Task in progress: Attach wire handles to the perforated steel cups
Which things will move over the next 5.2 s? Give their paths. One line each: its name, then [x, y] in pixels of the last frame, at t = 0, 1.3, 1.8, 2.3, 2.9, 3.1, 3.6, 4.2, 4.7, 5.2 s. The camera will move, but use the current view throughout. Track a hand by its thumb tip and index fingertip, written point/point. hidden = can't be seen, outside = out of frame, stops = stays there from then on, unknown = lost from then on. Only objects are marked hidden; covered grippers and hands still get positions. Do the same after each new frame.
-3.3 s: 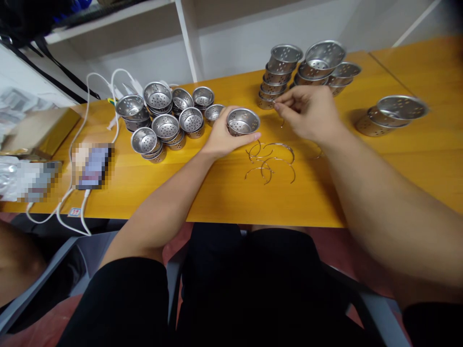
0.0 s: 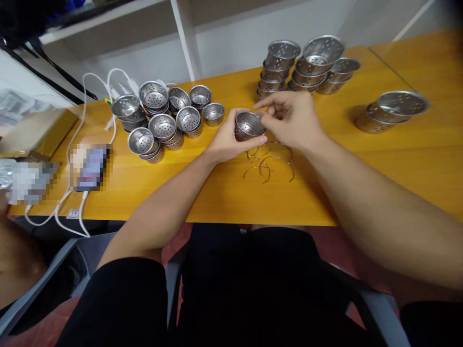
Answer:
perforated steel cup: [249, 125] [248, 124] [248, 124] [243, 121] [243, 122] [242, 121] [233, 108] [218, 106] [214, 104] [210, 108]
curved wire handle: [260, 115] [255, 127] [253, 129] [255, 116] [252, 123] [251, 122] hidden hidden hidden hidden
left hand: [264, 140]/[250, 114] [260, 140]/[253, 112] [258, 140]/[252, 112] [255, 134]/[245, 108] [254, 136]/[245, 108] [254, 136]/[244, 108] [244, 123]/[230, 91] [228, 114]/[230, 110] [229, 117]/[232, 102] [249, 140]/[256, 129]
right hand: [244, 115]/[253, 117] [255, 129]/[262, 122] [255, 132]/[262, 125] [252, 119]/[254, 116] [244, 138]/[246, 132] [243, 140]/[246, 131] [250, 123]/[247, 106] [246, 130]/[244, 128] [255, 119]/[258, 121] [301, 113]/[303, 109]

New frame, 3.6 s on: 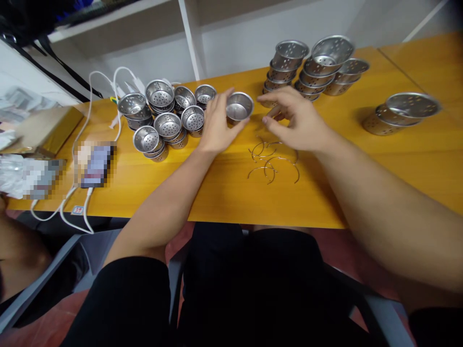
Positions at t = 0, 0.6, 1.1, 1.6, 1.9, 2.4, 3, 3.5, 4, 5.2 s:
perforated steel cup: [239, 108] [223, 106] [219, 104] [215, 107] stops
perforated steel cup: [331, 53] [331, 53] [331, 53] [331, 53] [331, 53] [332, 55] [274, 89] [246, 116] [248, 119] [242, 117]
curved wire handle: [287, 145] [287, 145] [287, 145] [287, 145] [287, 145] [287, 145] [287, 145] [287, 145] [288, 145] [282, 131]
left hand: [249, 122]/[235, 90] [233, 114]/[234, 110] [234, 117]/[237, 102] [253, 140]/[260, 129] [253, 141]/[260, 131] [253, 141]/[259, 131] [257, 130]/[254, 93] [243, 130]/[245, 98] [255, 134]/[248, 105] [256, 133]/[241, 103]
right hand: [256, 123]/[253, 106] [251, 130]/[250, 128] [261, 119]/[263, 121] [307, 114]/[309, 110] [321, 77]/[351, 38] [284, 106]/[292, 83] [270, 108]/[280, 101] [282, 132]/[281, 127] [289, 148]/[292, 147] [285, 129]/[282, 128]

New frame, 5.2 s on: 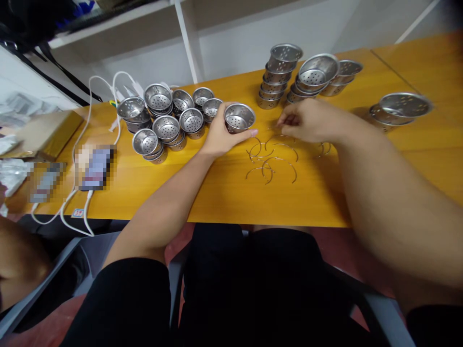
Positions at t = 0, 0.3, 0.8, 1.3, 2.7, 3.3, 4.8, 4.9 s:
perforated steel cup: [239, 119] [241, 118] [241, 117] [241, 122] [249, 126] [247, 126] [243, 122] [243, 121]
curved wire handle: [279, 132] [276, 111] [270, 110] [272, 112] [264, 117] [259, 122] [257, 116] [256, 117]
left hand: [254, 134]/[238, 105] [251, 134]/[241, 103] [252, 134]/[241, 105] [256, 138]/[242, 111] [265, 146]/[250, 115] [261, 137]/[251, 116] [256, 133]/[244, 110] [257, 132]/[243, 110]
right hand: [282, 130]/[279, 129] [278, 115]/[274, 116] [267, 112]/[268, 113] [258, 109]/[268, 111] [245, 116]/[260, 121] [248, 118]/[254, 119] [256, 119]/[252, 117] [260, 121]/[252, 120]

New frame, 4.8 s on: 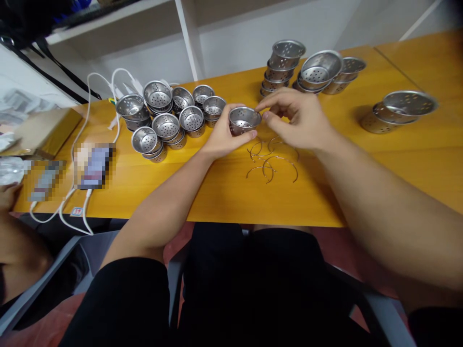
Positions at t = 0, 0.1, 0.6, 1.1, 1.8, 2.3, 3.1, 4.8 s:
perforated steel cup: [244, 120] [243, 119] [245, 121] [242, 117] [227, 117] [225, 115] [221, 116] [221, 116]
perforated steel cup: [321, 69] [321, 69] [321, 69] [321, 69] [321, 69] [321, 69] [319, 68] [334, 45]
left hand: [257, 131]/[245, 108] [257, 131]/[244, 108] [255, 136]/[245, 109] [255, 133]/[243, 104] [224, 129]/[232, 112] [241, 140]/[237, 116] [252, 148]/[251, 130] [255, 143]/[251, 114]
right hand: [257, 117]/[253, 116] [261, 119]/[253, 118] [256, 133]/[243, 130] [248, 133]/[250, 127] [248, 138]/[244, 135] [254, 122]/[257, 125] [289, 94]/[298, 77] [311, 71]/[318, 64]

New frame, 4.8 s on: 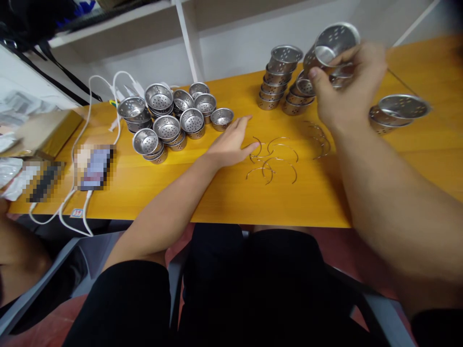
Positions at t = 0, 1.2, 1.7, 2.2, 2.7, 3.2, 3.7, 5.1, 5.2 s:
perforated steel cup: [331, 50] [252, 126] [252, 127] [252, 126] [251, 126] [250, 124] [248, 123] stops
curved wire handle: hidden [280, 139] [282, 138] [279, 139] [272, 137] [274, 118] [279, 120] [279, 114] [277, 113]
right hand: [309, 75]/[316, 68] [293, 131]/[296, 123] [296, 138]/[290, 141] [282, 135]/[287, 139] [275, 140]/[281, 143] [282, 119]/[278, 120] [279, 119]/[275, 112] [268, 109]/[271, 112] [267, 107]/[267, 110]

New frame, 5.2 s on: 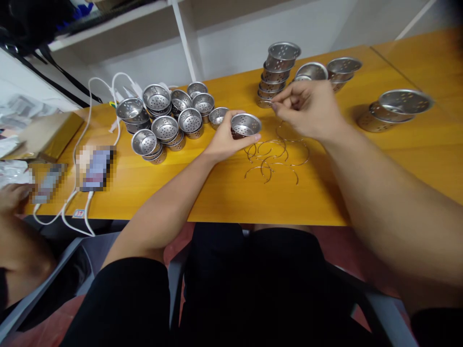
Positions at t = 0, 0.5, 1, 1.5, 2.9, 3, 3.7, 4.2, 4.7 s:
curved wire handle: [276, 111] [263, 116] [260, 117] [257, 127] [255, 130] [254, 130] [256, 121] [253, 125] [251, 125]
right hand: [265, 106]/[266, 108] [253, 116]/[255, 120] [253, 117]/[251, 114] [260, 130]/[260, 127] [250, 131]/[262, 128] [249, 134]/[261, 130] [252, 132]/[250, 129] [257, 130]/[249, 131] [254, 131]/[244, 132]

